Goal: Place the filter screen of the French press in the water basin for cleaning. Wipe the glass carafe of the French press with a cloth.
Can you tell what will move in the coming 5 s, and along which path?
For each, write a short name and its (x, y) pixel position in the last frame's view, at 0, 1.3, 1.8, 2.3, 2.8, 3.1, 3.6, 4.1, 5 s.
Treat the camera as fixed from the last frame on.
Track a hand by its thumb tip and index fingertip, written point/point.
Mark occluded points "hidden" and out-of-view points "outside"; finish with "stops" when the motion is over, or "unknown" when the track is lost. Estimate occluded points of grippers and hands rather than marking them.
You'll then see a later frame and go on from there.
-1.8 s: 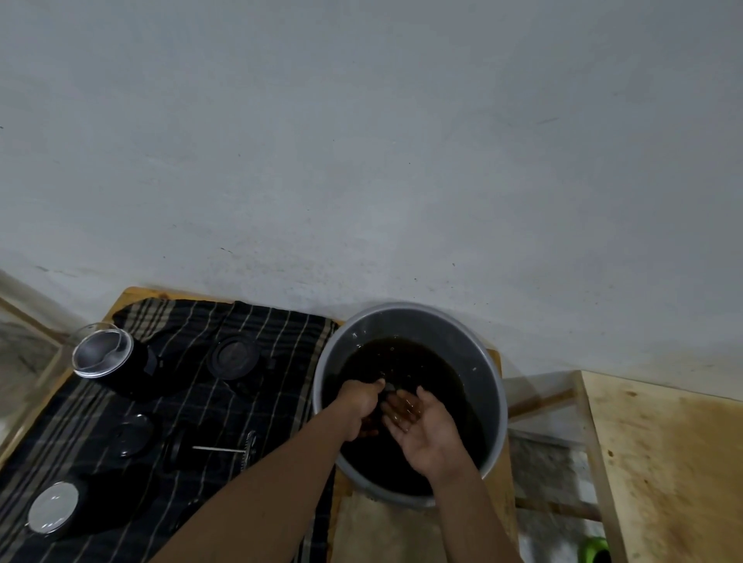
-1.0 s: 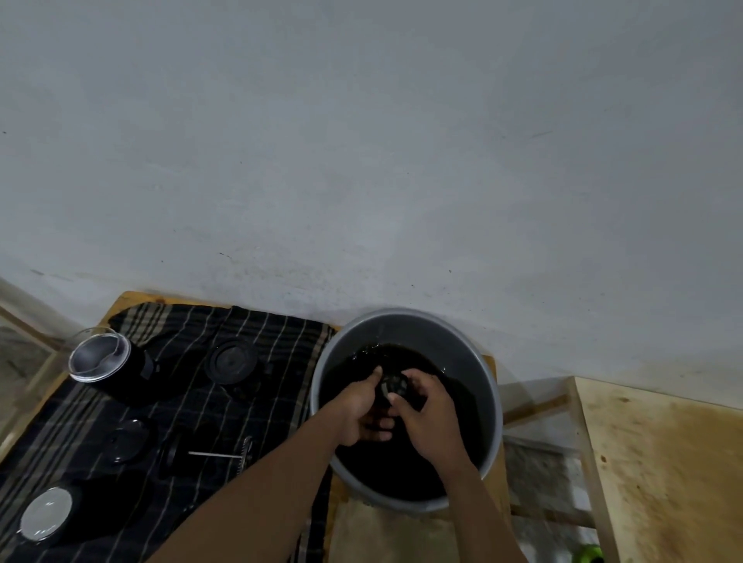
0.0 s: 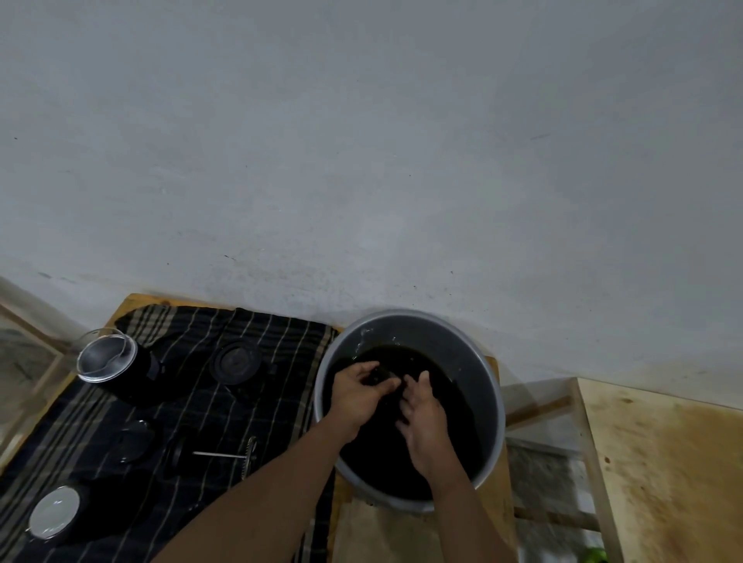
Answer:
small round dark filter screen: (378, 377) (391, 382) (398, 390) (333, 367) (124, 504) (130, 532) (123, 538) (120, 545) (120, 545)
left hand: (403, 384)/(384, 366) (385, 362)/(399, 384) (390, 374)/(398, 393) (351, 388)/(331, 350) (110, 525)/(105, 505) (115, 544)/(108, 525) (105, 551)/(97, 529) (286, 491)/(282, 484) outside/(363, 543)
right hand: (422, 373)/(404, 370) (401, 385)/(397, 373) (399, 397)/(408, 365) (372, 356)/(344, 362) (119, 485)/(136, 508) (95, 507)/(132, 519) (102, 497)/(135, 498) (295, 495)/(295, 478) outside/(417, 542)

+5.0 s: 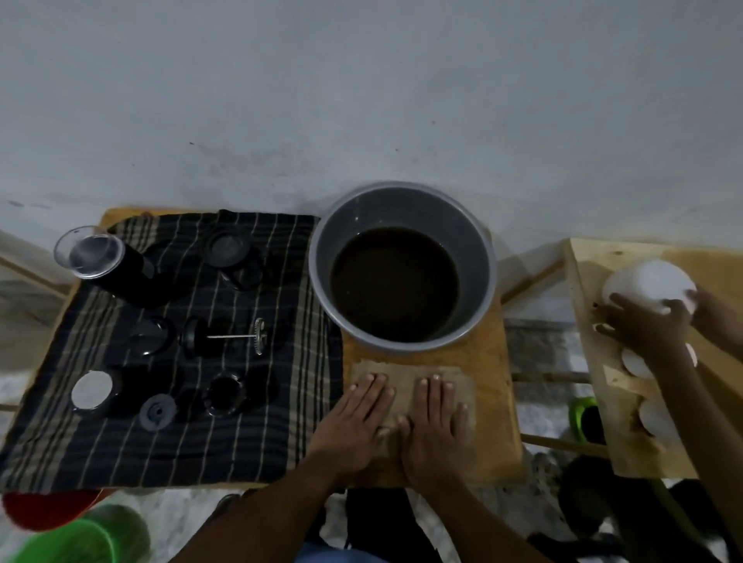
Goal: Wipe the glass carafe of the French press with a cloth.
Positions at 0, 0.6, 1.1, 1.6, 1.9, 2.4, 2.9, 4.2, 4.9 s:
tan wiping cloth: (406, 400) (406, 400) (406, 396) (388, 427) (315, 409) (102, 405) outside (176, 256) (64, 282)
tall black carafe with clear top: (114, 267) (114, 267) (114, 267) (114, 267) (114, 267) (114, 267) (114, 267) (127, 262) (58, 290)
left hand: (382, 419)/(376, 394) (390, 425)/(392, 379) (393, 446)/(397, 388) (366, 428)/(356, 435) (287, 402)/(279, 399) outside/(44, 440) outside (124, 293)/(101, 248) outside/(30, 282)
right hand: (405, 408)/(423, 387) (408, 413)/(425, 378) (408, 409)/(420, 380) (394, 421)/(391, 427) (293, 418)/(294, 397) (70, 391)/(46, 417) outside (161, 240)/(157, 221) (12, 249)/(12, 246)

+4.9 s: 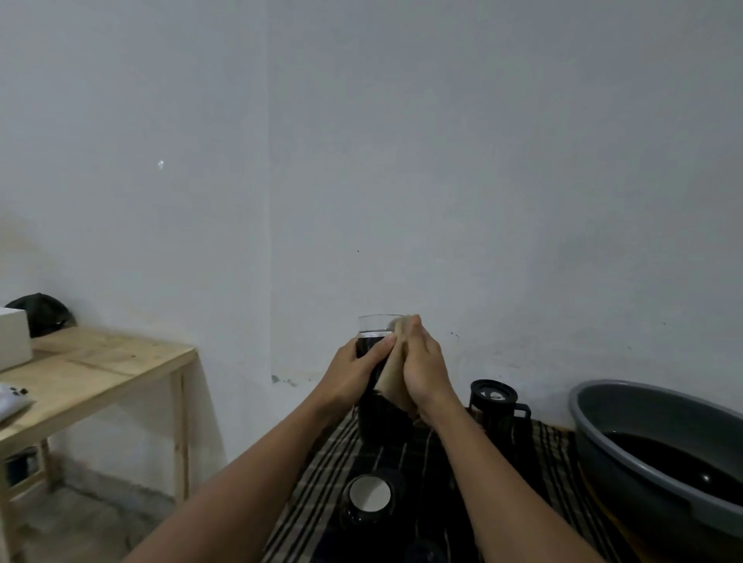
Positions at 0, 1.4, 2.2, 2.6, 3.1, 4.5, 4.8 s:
tan wiping cloth: (395, 369) (426, 325) (453, 337) (438, 376) (437, 360) (451, 378) (446, 345)
tall black carafe with clear top: (378, 381) (394, 397) (388, 386) (406, 368) (406, 365) (411, 345) (417, 347)
left hand: (393, 339)/(402, 347) (435, 373)/(394, 360) (429, 366)/(386, 351) (419, 317)/(420, 329) (421, 308)/(421, 327) (426, 283)/(425, 302) (421, 286)/(433, 313)
right hand: (418, 315)/(389, 330) (425, 296)/(419, 327) (481, 288)/(459, 305) (441, 312)/(405, 332) (444, 312)/(424, 319) (458, 311)/(412, 326) (451, 315)/(431, 300)

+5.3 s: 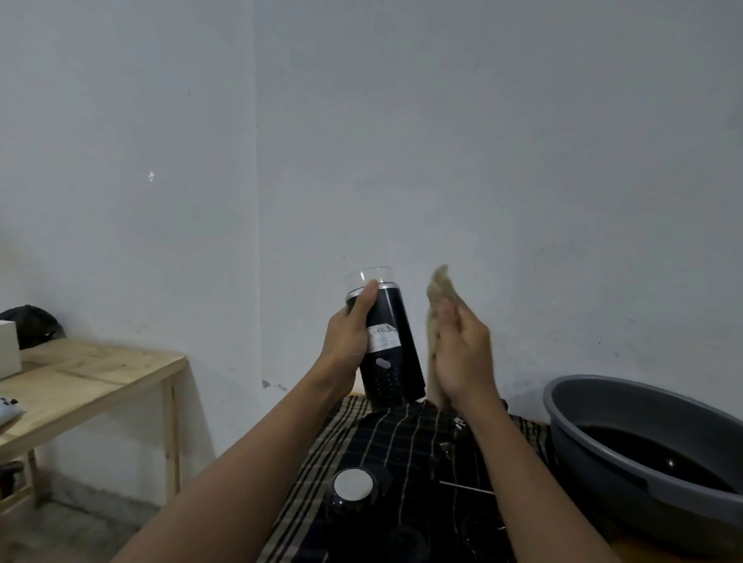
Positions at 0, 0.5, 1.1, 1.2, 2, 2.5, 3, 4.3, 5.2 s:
tan wiping cloth: (438, 325) (433, 341) (434, 339) (411, 336) (380, 345) (370, 350) (412, 425) (402, 333) (391, 305)
tall black carafe with clear top: (384, 340) (375, 334) (393, 318) (387, 317) (359, 333) (367, 312) (373, 330) (391, 358) (386, 364)
left hand: (382, 281)/(392, 307) (365, 281)/(377, 302) (365, 266)/(382, 289) (369, 267)/(388, 284) (351, 264)/(366, 301) (340, 261)/(358, 293) (334, 268)/(369, 295) (359, 284)/(404, 323) (363, 278)/(419, 294)
right hand: (440, 299)/(421, 289) (446, 311)/(427, 329) (415, 343)/(419, 327) (404, 351)/(419, 318) (389, 373)/(383, 337) (371, 379)/(371, 339) (439, 349)/(418, 384) (401, 346)/(406, 308) (371, 305)/(370, 275)

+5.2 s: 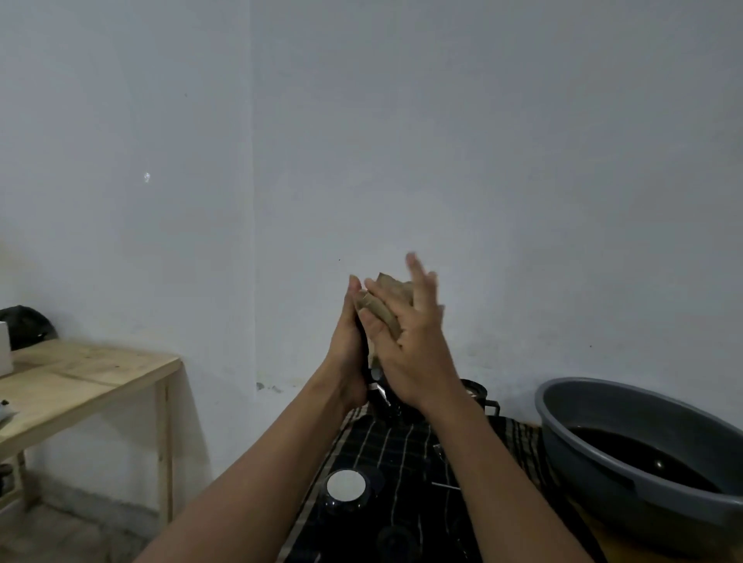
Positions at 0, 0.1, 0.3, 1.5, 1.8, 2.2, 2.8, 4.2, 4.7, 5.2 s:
tan wiping cloth: (384, 308) (365, 335) (400, 411) (419, 359) (425, 358) (411, 361) (453, 346) (421, 357) (411, 359) (410, 337)
tall black carafe with clear top: (380, 366) (361, 359) (351, 357) (364, 333) (352, 331) (358, 332) (351, 322) (370, 353) (360, 357) (363, 364)
left hand: (358, 281)/(413, 297) (344, 278)/(401, 306) (311, 283)/(367, 320) (300, 280)/(353, 305) (281, 287)/(344, 306) (290, 286)/(355, 302) (293, 261)/(345, 287) (433, 381)/(414, 331) (420, 371)/(394, 334) (426, 366)/(404, 342)
right hand: (365, 307)/(365, 278) (358, 334)/(363, 294) (389, 399)/(395, 347) (409, 352)/(436, 320) (426, 353)/(423, 346) (400, 368)/(397, 341) (456, 347)/(445, 323) (426, 394)/(396, 356) (419, 359)/(407, 363) (411, 379)/(396, 361)

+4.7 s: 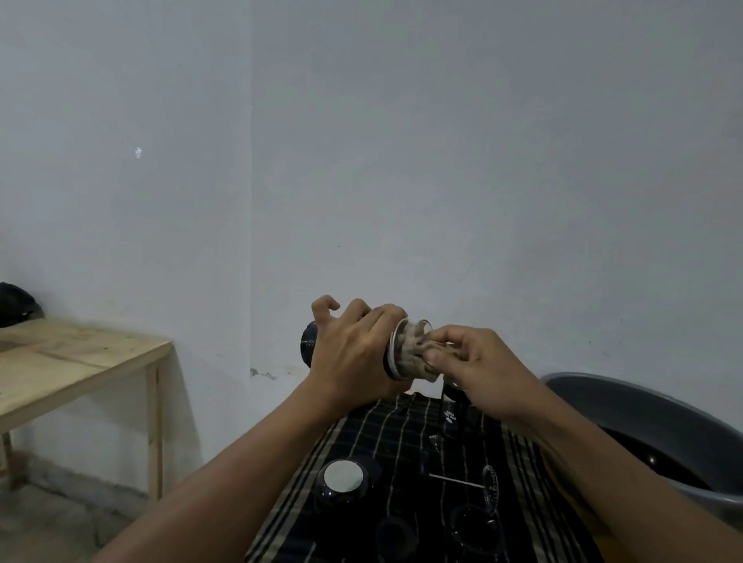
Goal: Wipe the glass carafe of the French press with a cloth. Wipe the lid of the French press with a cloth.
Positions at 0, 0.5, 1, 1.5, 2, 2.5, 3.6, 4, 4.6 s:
tan wiping cloth: (417, 351) (417, 328) (445, 327) (415, 332) (436, 370) (422, 398) (460, 399) (466, 386) (417, 335)
tall black carafe with clear top: (362, 347) (365, 354) (377, 344) (373, 339) (365, 408) (328, 414) (328, 406) stops
round dark translucent lid: hidden hidden hidden hidden (361, 461) (361, 461) (403, 413) (415, 399) (412, 351)
left hand: (424, 363)/(398, 325) (431, 358)/(409, 333) (427, 368)/(409, 329) (417, 339)/(383, 325) (406, 388)/(371, 373) (369, 385)/(334, 371) (377, 477)/(380, 435) (412, 422)/(411, 408) (412, 339)/(419, 340)
right hand: (425, 351)/(412, 355) (417, 371)/(401, 352) (440, 291)/(441, 320) (432, 315)/(424, 339) (460, 344)/(452, 362) (442, 370)/(444, 392) (484, 374)/(475, 392) (491, 367)/(478, 378) (420, 337)/(410, 338)

